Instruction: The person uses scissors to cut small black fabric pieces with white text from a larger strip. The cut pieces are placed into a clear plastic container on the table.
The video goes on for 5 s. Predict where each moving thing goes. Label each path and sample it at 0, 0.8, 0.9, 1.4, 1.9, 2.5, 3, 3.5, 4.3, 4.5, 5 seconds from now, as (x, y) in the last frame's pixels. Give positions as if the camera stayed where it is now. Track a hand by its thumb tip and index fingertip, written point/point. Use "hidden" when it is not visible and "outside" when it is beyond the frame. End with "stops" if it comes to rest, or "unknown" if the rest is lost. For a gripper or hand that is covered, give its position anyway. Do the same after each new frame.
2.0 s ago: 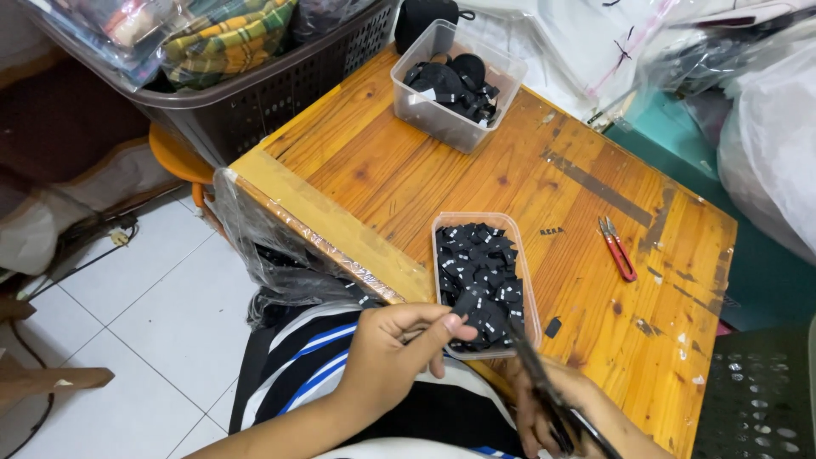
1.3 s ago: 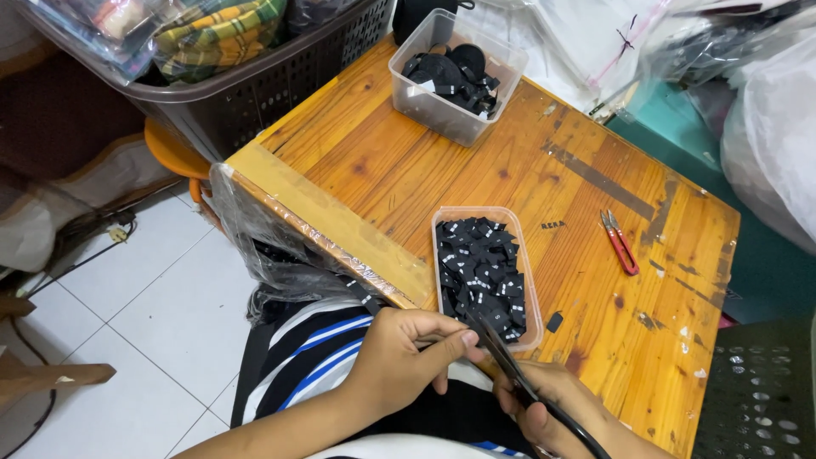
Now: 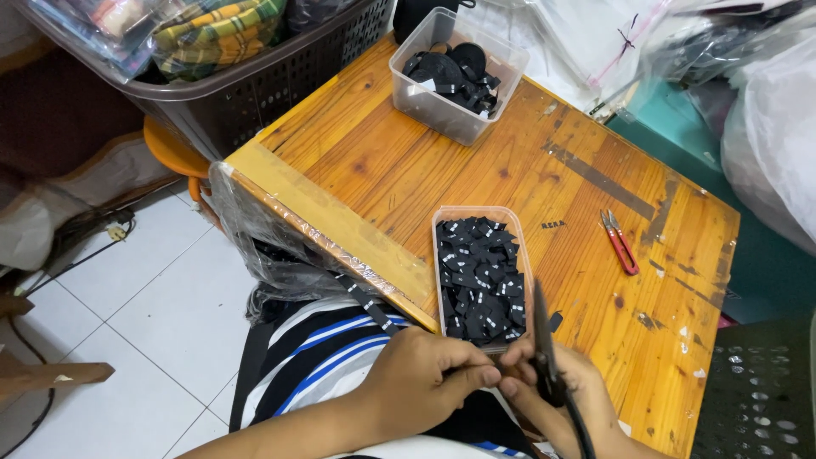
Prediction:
large black scissors: (549, 379) (572, 380) (558, 398) (526, 388) (522, 382) (548, 371) (565, 366) (542, 397) (529, 389) (523, 388) (516, 382)
left hand: (496, 372)/(494, 381) (465, 331)/(470, 334) (455, 323)/(466, 325) (460, 324)/(472, 331) (467, 328)/(476, 334) (456, 342)/(481, 320) (494, 382)/(486, 384) (458, 328)/(461, 322) (468, 335)/(463, 332) (472, 337)/(464, 332) (474, 338)/(470, 331)
right hand: (501, 377)/(504, 367) (559, 376)/(538, 408) (528, 384)/(503, 404) (536, 423)/(502, 408) (524, 396)/(510, 417) (516, 381)/(500, 364) (519, 362)/(520, 367) (523, 441)/(517, 416) (550, 427)/(513, 416) (534, 409)/(507, 415) (520, 389)/(505, 416)

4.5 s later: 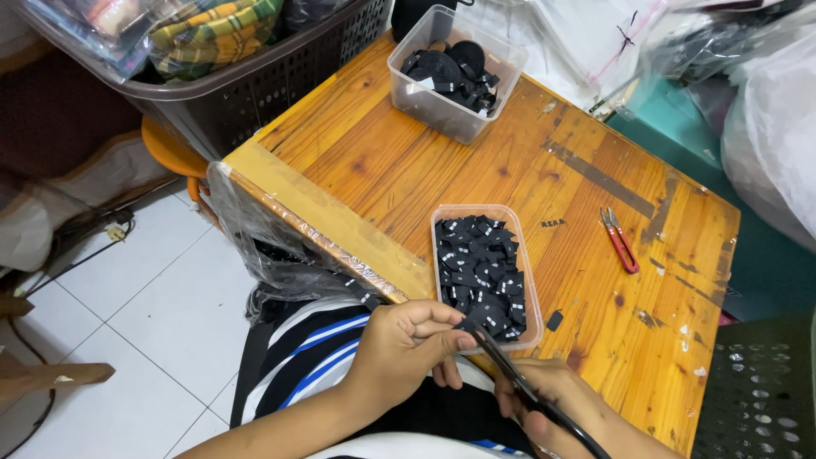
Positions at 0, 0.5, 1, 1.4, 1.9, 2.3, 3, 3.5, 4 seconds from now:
large black scissors: (524, 389) (517, 382) (518, 377) (543, 380) (572, 363) (572, 376) (522, 383) (520, 386) (517, 379)
left hand: (472, 338)/(464, 333) (474, 339)/(470, 331) (473, 333)/(475, 333) (493, 384)/(496, 344) (490, 366)/(494, 361) (459, 329)/(468, 328) (446, 312)/(454, 314) (457, 325)/(469, 334) (462, 325)/(471, 335)
right hand: (535, 411)/(508, 416) (521, 390)/(506, 416) (517, 388)/(506, 415) (497, 380)/(504, 381) (530, 356)/(533, 359) (569, 440)/(547, 383) (541, 450)/(511, 410) (530, 427)/(512, 415) (517, 402)/(520, 411)

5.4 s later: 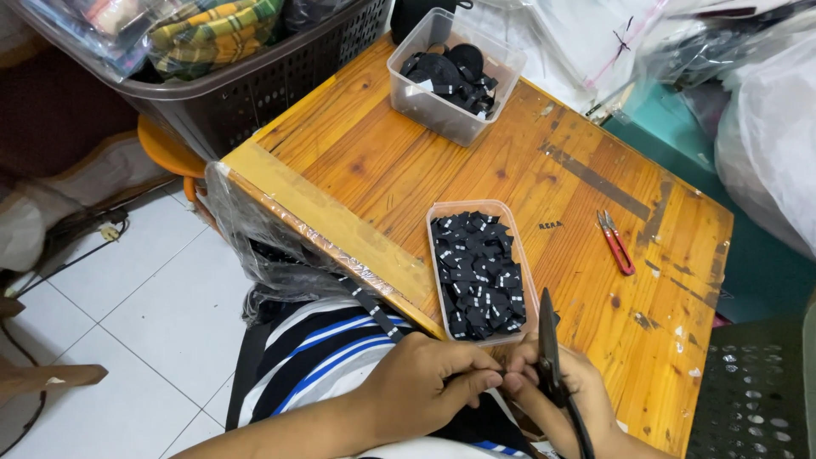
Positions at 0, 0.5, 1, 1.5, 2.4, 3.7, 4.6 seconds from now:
large black scissors: (552, 376) (569, 384) (524, 388) (522, 383) (513, 376) (560, 374) (526, 381)
black label strip with white text: (374, 310) (369, 304) (357, 290) (362, 298) (361, 299) (361, 291) (365, 293)
left hand: (498, 377)/(496, 383) (476, 349)/(484, 356) (453, 319)/(463, 321) (469, 331)/(477, 338) (469, 327)/(477, 336) (460, 322)/(467, 313) (468, 324)/(477, 330)
right hand: (505, 372)/(511, 381) (555, 440)/(541, 386) (503, 444)/(525, 411) (508, 402)/(525, 411) (499, 387)/(512, 413) (554, 434)/(522, 367) (515, 403)/(519, 412)

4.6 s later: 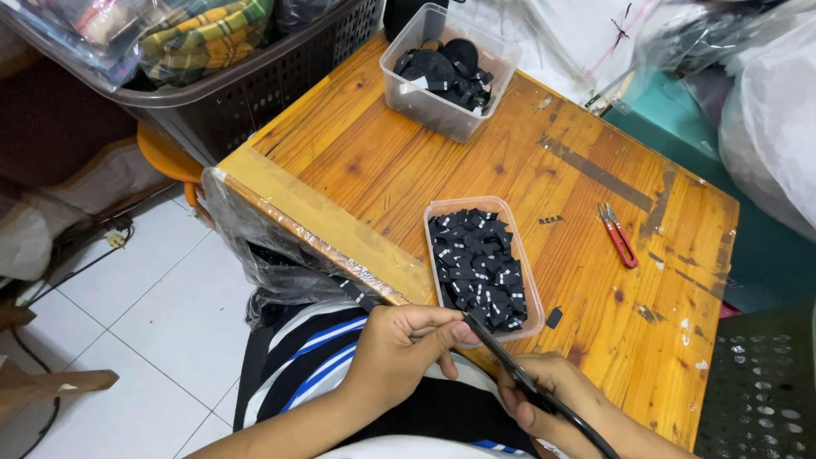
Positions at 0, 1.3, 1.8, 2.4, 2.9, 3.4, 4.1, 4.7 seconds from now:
large black scissors: (525, 381) (562, 365) (536, 376) (524, 382) (521, 380) (553, 371) (561, 380) (522, 380)
black label strip with white text: (361, 297) (369, 306) (358, 291) (361, 298) (363, 297) (375, 309) (368, 304) (361, 295)
left hand: (465, 326)/(475, 331) (499, 377)/(499, 358) (456, 315)/(457, 311) (473, 329)/(476, 328) (473, 327)/(476, 329) (492, 363)/(491, 339) (476, 341)/(478, 347) (470, 328)/(476, 341)
right hand: (513, 405)/(519, 413) (519, 360)/(519, 374) (517, 359)/(507, 388) (494, 409)/(504, 413) (496, 389)/(518, 410) (503, 370)/(503, 362) (535, 458)/(525, 388) (501, 404)/(520, 411)

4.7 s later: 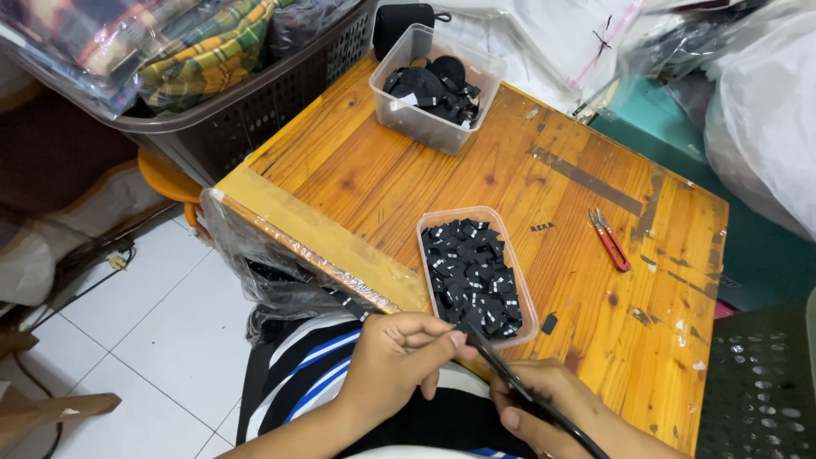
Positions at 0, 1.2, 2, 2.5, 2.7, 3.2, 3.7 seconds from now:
large black scissors: (515, 386) (510, 383) (541, 379) (560, 363) (553, 385) (516, 393) (517, 390)
black label strip with white text: (354, 307) (359, 311) (366, 323) (363, 318) (355, 308) stops
left hand: (461, 337)/(468, 349) (466, 338)/(471, 357) (489, 376)/(484, 384) (482, 371)/(486, 371) (462, 340)/(470, 349) (449, 324)/(460, 335) (445, 325)/(458, 336)
right hand: (495, 410)/(514, 416) (485, 389)/(486, 407) (495, 377)/(496, 370) (517, 362)/(521, 363) outside/(511, 374) (534, 418)/(488, 409) (537, 415)/(497, 412)

